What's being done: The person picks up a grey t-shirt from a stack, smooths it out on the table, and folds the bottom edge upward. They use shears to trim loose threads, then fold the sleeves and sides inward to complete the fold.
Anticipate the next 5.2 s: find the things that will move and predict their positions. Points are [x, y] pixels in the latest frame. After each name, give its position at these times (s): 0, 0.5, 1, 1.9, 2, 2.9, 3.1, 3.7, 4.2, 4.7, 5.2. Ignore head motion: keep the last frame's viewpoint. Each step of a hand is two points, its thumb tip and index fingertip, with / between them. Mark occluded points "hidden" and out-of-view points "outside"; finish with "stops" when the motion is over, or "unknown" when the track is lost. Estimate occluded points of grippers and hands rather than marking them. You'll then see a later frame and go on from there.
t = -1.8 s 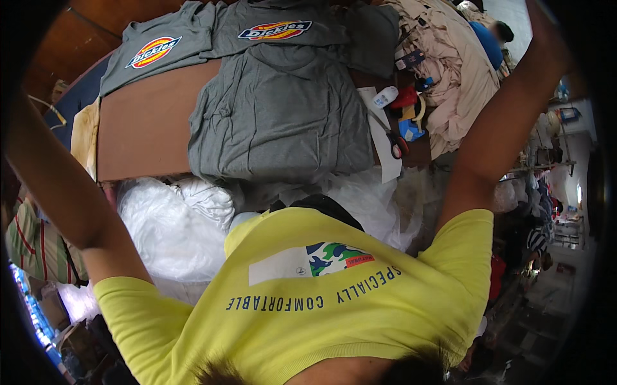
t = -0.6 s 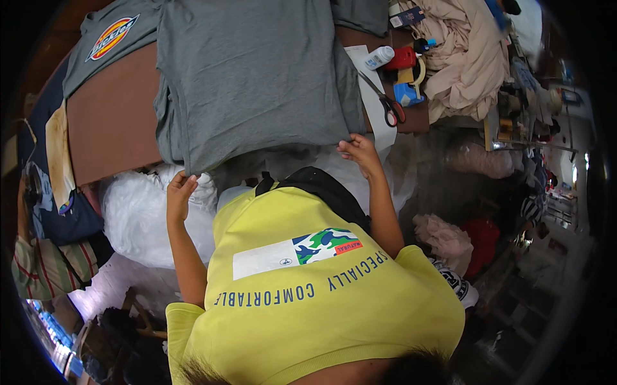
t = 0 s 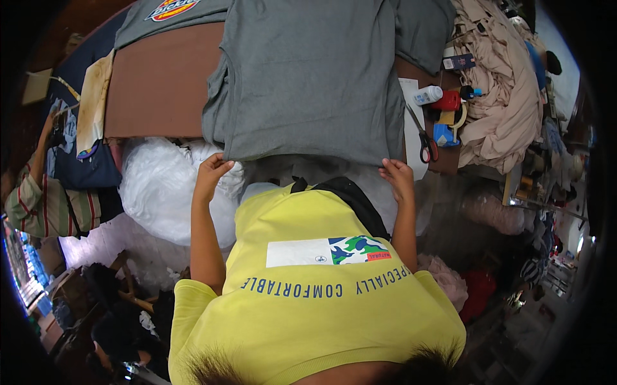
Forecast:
grey Dickies sleeveless t-shirt: [308, 67] [326, 75] [329, 114] [328, 37] [319, 57] [319, 104] [323, 106] [328, 114] [315, 51] [301, 61] [300, 74]
left hand: [232, 163]/[231, 156] [185, 216]/[168, 199] [136, 152]/[153, 134] [127, 24]/[126, 7] outside [254, 82]/[248, 72] [250, 85]/[244, 80] [113, 57]/[121, 46] [243, 70]/[235, 52] [196, 115]/[190, 110] [289, 155]/[306, 136]
right hand: [384, 159]/[384, 163] [457, 218]/[462, 210] [472, 114]/[473, 101] [497, 83]/[487, 51] [466, 33]/[463, 12] [390, 101]/[400, 95] [397, 102]/[406, 100] [510, 118]/[512, 115] [383, 95]/[387, 84] [390, 136]/[389, 131] [335, 155]/[327, 136]

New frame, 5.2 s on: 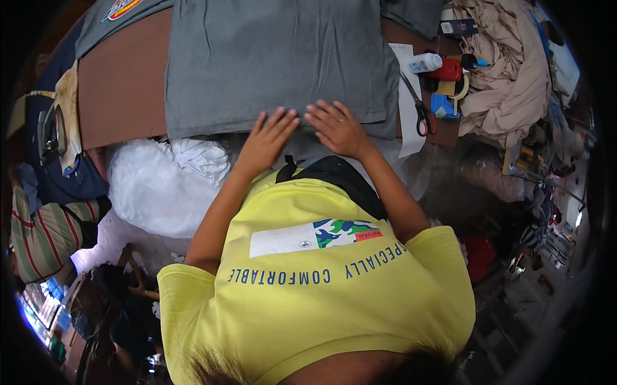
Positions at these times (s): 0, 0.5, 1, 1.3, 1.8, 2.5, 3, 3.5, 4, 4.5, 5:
grey Dickies sleeveless t-shirt: [275, 48] [284, 55] [284, 55] [280, 57] [279, 42] [274, 38] [279, 44] [286, 47] [292, 45] [294, 46] [287, 44]
left hand: [272, 138]/[289, 117] [214, 135]/[206, 115] [171, 136]/[174, 119] [168, 134]/[172, 121] [167, 107]/[165, 103] [239, 117]/[221, 95] outside unknown
right hand: [323, 133]/[312, 114] [366, 135]/[373, 117] [386, 124]/[385, 111] [385, 122]/[382, 114] [398, 90]/[402, 85] [314, 112]/[319, 84] [326, 110]/[334, 84] [362, 113]/[377, 93] [385, 113]/[392, 100] [359, 94]/[363, 76] [341, 97]/[336, 88]

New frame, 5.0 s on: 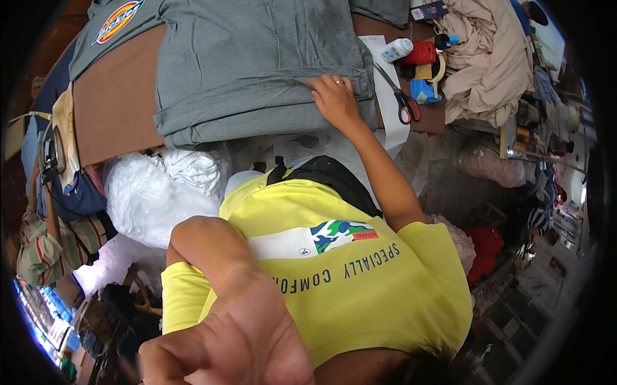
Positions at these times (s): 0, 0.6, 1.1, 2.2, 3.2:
grey Dickies sleeveless t-shirt: [258, 50] [253, 52] [255, 37] [266, 136] [255, 20]
right hand: [316, 95]/[310, 86] [324, 140]/[317, 136] [279, 78]/[275, 75] [317, 165]/[317, 149] [301, 71]/[302, 57]

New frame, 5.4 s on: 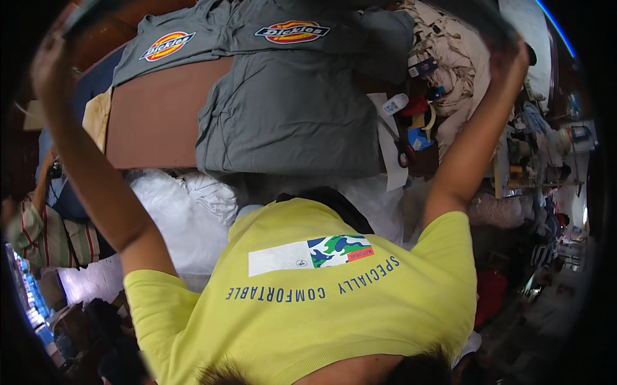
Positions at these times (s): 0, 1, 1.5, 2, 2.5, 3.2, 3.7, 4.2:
grey Dickies sleeveless t-shirt: [468, 17] [292, 103] [291, 103] [298, 104] [301, 100] [299, 94] [293, 117] [289, 143]
left hand: [74, 23]/[75, 12] [284, 167]/[278, 142] [222, 174]/[206, 154] [205, 163]/[201, 154] [201, 145]/[198, 146] [207, 142]/[199, 143] [213, 202]/[217, 201] [238, 217]/[240, 213]
right hand: [516, 33]/[506, 20] [303, 164]/[305, 139] [342, 166]/[351, 143] [379, 162]/[389, 144] [379, 146]/[379, 142] [377, 141]/[378, 138] [374, 194]/[371, 191] [356, 212]/[352, 210]

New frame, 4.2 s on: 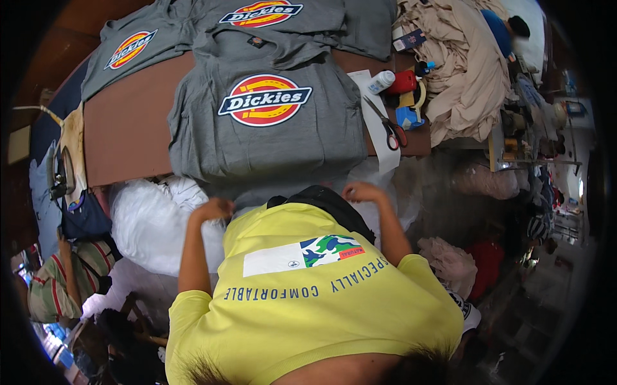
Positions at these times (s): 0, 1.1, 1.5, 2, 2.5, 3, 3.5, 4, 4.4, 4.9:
grey Dickies sleeveless t-shirt: [270, 130] [268, 137] [273, 135] [263, 183] [271, 188] [258, 188] [266, 175] [271, 182] [271, 125] [272, 123]
left hand: [225, 213]/[228, 208] [208, 100]/[194, 97] [207, 124]/[234, 121] [180, 200]/[193, 186] [169, 200]/[182, 180] [173, 186]/[181, 171] [181, 188]/[189, 175] [137, 186]/[152, 170] [197, 74]/[206, 75] [197, 83]/[201, 89]
right hand: [347, 197]/[343, 194] [296, 111]/[307, 96] [295, 83]/[313, 82] [353, 152]/[331, 154] [388, 167]/[366, 163] [344, 181]/[332, 190] [375, 160]/[358, 157] [429, 142]/[416, 128] [348, 61]/[337, 67] [343, 63]/[334, 75]

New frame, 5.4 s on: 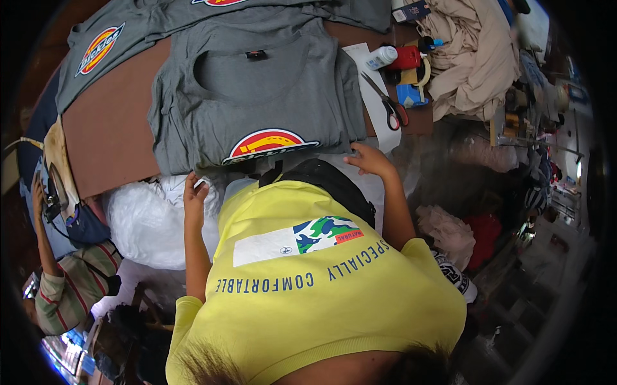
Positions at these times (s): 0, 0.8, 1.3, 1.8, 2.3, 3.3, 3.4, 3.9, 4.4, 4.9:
grey Dickies sleeveless t-shirt: [258, 111] [263, 122] [262, 132] [259, 117] [264, 117] [258, 111] stops
left hand: [204, 185]/[195, 171] [184, 186]/[177, 181] [181, 198]/[172, 199] [181, 123]/[182, 123] [188, 121]/[200, 119] [172, 79]/[171, 78] [175, 96]/[169, 85] [209, 92]/[195, 69] [200, 51]/[184, 58] [323, 135]/[327, 102]
right hand: [345, 160]/[350, 149] [368, 149]/[370, 150] [364, 154]/[366, 152] [346, 84]/[339, 86] [326, 61]/[315, 61] [338, 49]/[336, 42] [330, 70]/[332, 53] [297, 79]/[300, 55] [303, 41]/[305, 28] [298, 34]/[305, 30]

